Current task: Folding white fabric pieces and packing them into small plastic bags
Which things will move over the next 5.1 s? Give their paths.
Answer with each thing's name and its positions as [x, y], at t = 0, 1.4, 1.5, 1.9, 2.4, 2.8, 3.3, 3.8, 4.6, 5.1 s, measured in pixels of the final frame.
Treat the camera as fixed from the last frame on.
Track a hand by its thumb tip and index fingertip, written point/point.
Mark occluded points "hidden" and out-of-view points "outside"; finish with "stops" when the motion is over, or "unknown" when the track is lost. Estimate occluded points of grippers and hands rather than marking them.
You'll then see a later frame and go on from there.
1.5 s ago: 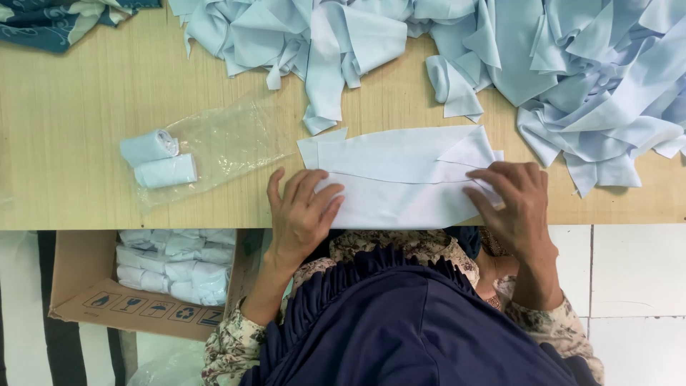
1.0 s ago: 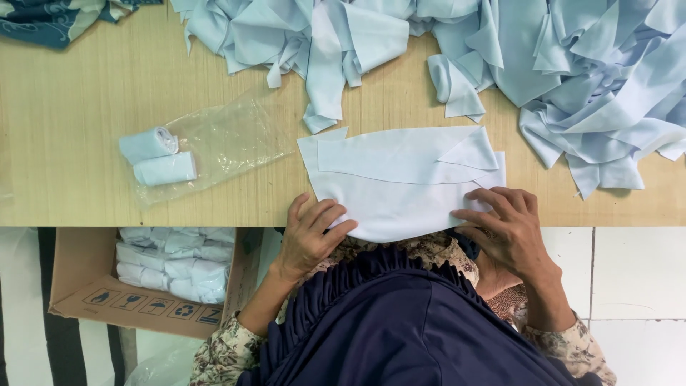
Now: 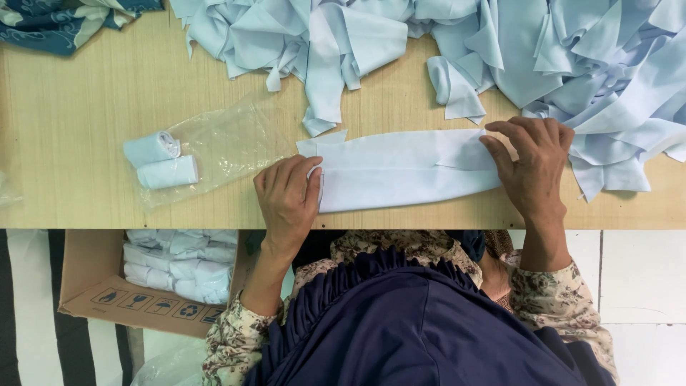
plain white fabric piece: [402, 169] [411, 183] [412, 183] [408, 188] [403, 189] [410, 187] [410, 185] [398, 186] [380, 186] [386, 186]
left hand: [318, 168]/[319, 160] [325, 190]/[339, 188] [326, 191]/[338, 190] [318, 197]/[329, 201] [308, 205]/[322, 205] [383, 173]/[398, 157] [439, 180]/[446, 169] [452, 189]/[467, 170] [442, 181]/[455, 163] [437, 174]/[448, 165]
right hand: [483, 135]/[490, 129] [499, 168]/[488, 173] [504, 169]/[487, 173] [494, 178]/[486, 176] [488, 172]/[468, 168] [488, 173]/[468, 168] [489, 173]/[501, 152] [490, 173]/[496, 166] [457, 187]/[474, 133] [448, 195]/[477, 177]

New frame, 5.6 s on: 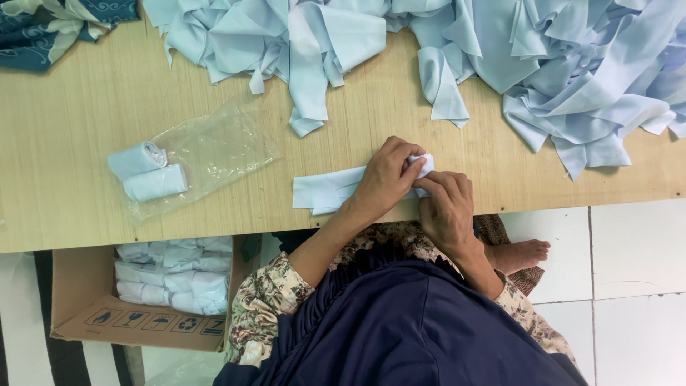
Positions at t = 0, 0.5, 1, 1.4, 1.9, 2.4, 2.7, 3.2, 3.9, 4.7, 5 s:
plain white fabric piece: [362, 186] [361, 187] [401, 182] [405, 180] [404, 190] [406, 190] [405, 188] [405, 188] [405, 187] [404, 174] [401, 179]
left hand: [424, 161]/[422, 151] [413, 157]/[417, 145] [379, 164]/[391, 146] [390, 167]/[403, 136] [393, 168]/[416, 141] [393, 168]/[407, 145] [394, 168]/[407, 145] [396, 170]/[405, 143] [396, 169]/[388, 151] [390, 173]/[389, 163] [393, 177]/[389, 170]
right hand: [431, 193]/[414, 181] [414, 179]/[433, 171] [425, 132]/[423, 121] [422, 128]/[415, 120] [441, 165]/[418, 149] [439, 158]/[438, 156] [427, 160]/[433, 159] [427, 155]/[420, 143] [405, 155]/[410, 137] [407, 143]/[412, 127] [410, 155]/[405, 145]

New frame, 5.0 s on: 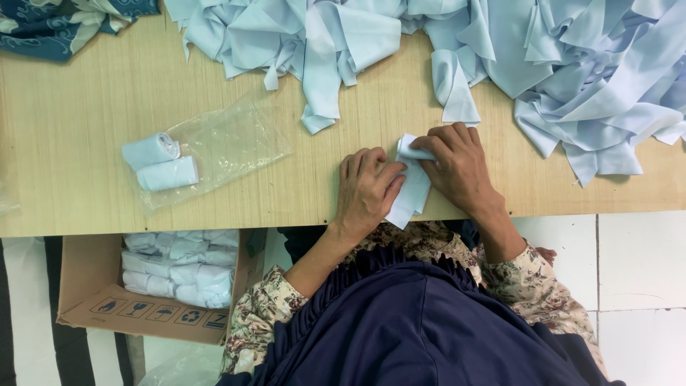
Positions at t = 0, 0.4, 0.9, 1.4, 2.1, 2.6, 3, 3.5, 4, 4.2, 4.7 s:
plain white fabric piece: [412, 177] [411, 180] [410, 182] [406, 187] [406, 188] [406, 184] [404, 182] [395, 184] [398, 194] stops
left hand: [403, 175]/[400, 168] [405, 176]/[397, 177] [401, 177]/[392, 160] [406, 191]/[398, 162] [401, 188]/[388, 177] [399, 181]/[389, 175] [382, 193]/[376, 191] [392, 199]/[378, 199] [389, 200]/[386, 195] stops
right hand: [420, 154]/[416, 144] [421, 166]/[416, 158] [415, 166]/[418, 149] [419, 180]/[412, 175] [418, 187]/[416, 172] [410, 187]/[415, 167] [406, 183]/[414, 166] [402, 187]/[394, 181] [426, 214]/[405, 202] [440, 207]/[437, 200] [423, 210]/[423, 205]

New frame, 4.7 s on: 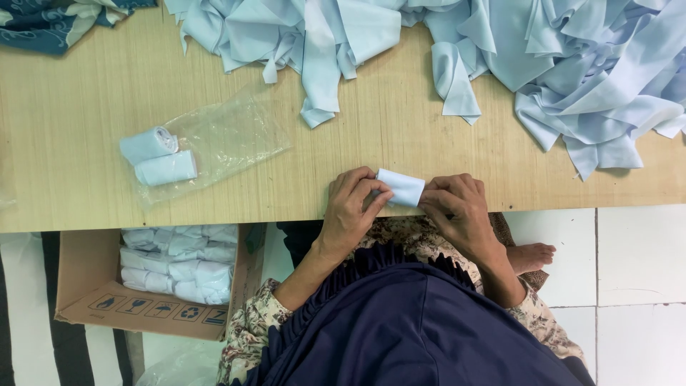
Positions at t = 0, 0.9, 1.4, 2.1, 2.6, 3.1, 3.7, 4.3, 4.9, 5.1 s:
plain white fabric piece: [400, 188] [398, 189] [378, 197] [357, 158] [337, 146] [313, 160] [298, 153] [292, 154] [241, 145] [241, 146]
small clear plastic bag with fabric rolls: [206, 145] [206, 145] [206, 145] [196, 150] [214, 164] [231, 176] [237, 173] [241, 171] [229, 166] [229, 166]
left hand: [390, 192]/[384, 188] [395, 196]/[380, 169] [375, 206]/[364, 184] [282, 130]/[260, 133] [292, 165]/[289, 166] [321, 190]/[316, 191] [299, 175]/[276, 136] [306, 177]/[283, 139] stops
right hand: [422, 204]/[422, 199] [414, 195]/[427, 180] [383, 212]/[376, 185] [361, 170]/[361, 151] [336, 157]/[335, 138] [323, 168]/[336, 164] [289, 168]/[321, 161] [331, 177]/[308, 159] [297, 179]/[263, 132] [293, 175]/[267, 129]

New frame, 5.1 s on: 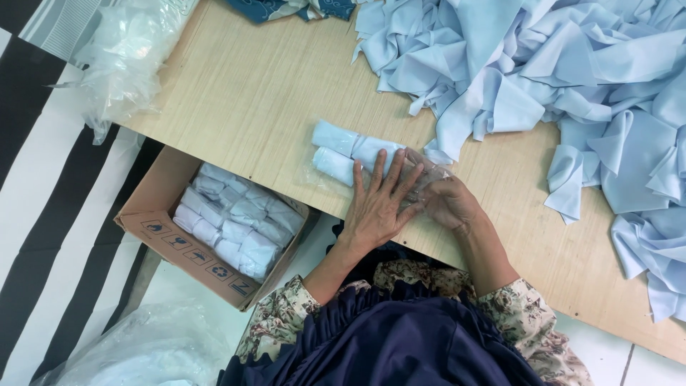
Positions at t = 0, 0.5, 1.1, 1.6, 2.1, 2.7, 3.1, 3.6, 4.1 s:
plain white fabric piece: [381, 155] [385, 157] [334, 121] [328, 123] stops
small clear plastic bag with fabric rolls: [375, 167] [377, 173] [331, 139] stops
white fabric piece with blue stripe: hidden hidden hidden [591, 162] [562, 166] [575, 175] [563, 198] [492, 214] [486, 214]
left hand: [424, 205]/[423, 165] [428, 210]/[421, 170] [389, 158]/[375, 126] [492, 187]/[504, 168] [551, 152]/[565, 120] [565, 157]/[575, 140] [570, 154]/[574, 149] [443, 197]/[449, 179] [445, 205]/[441, 188]
right hand: [420, 198]/[406, 152] [460, 190]/[443, 168] [629, 176]/[631, 159] [567, 177]/[569, 170] [555, 183]/[584, 147] [610, 178]/[597, 169] [627, 185]/[614, 180] [553, 192]/[543, 171] [530, 232]/[534, 198]

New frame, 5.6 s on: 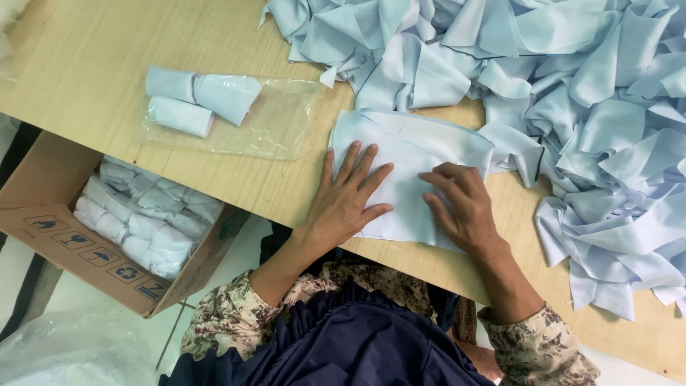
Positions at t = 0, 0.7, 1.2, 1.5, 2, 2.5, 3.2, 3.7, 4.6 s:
white fabric piece with blue stripe: [411, 178] [402, 181] [393, 219] [392, 215] [392, 210] [393, 210] [400, 207] [405, 213] [406, 231]
left hand: [393, 205]/[390, 164] [344, 256]/[349, 223] [325, 246]/[340, 250] [331, 254]/[338, 250] [325, 248]/[330, 246] [325, 223]/[328, 219] [341, 167]/[350, 162] [355, 168]/[353, 165] [330, 214]/[340, 220]
right hand: [425, 194]/[421, 175] [439, 229]/[440, 211] [437, 288]/[429, 282] [448, 278]/[442, 276] [461, 245]/[465, 240] [470, 239]/[473, 236] [478, 215]/[487, 202] [482, 212]/[483, 211] [487, 263]/[469, 258]

